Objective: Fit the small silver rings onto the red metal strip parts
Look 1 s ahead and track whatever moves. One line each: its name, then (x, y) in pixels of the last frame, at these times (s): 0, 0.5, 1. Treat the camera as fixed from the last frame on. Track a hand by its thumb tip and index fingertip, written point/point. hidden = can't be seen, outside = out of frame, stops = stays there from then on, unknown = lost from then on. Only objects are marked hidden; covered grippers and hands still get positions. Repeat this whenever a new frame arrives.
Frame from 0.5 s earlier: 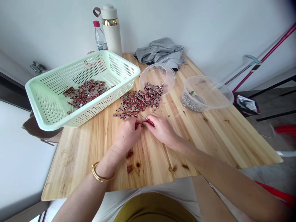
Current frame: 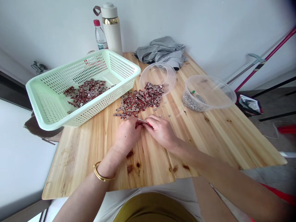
red-handled pointed tool: (148, 124) (153, 124) (152, 129)
right hand: (145, 123)/(145, 127) (150, 127)/(145, 123) (152, 129)/(146, 128)

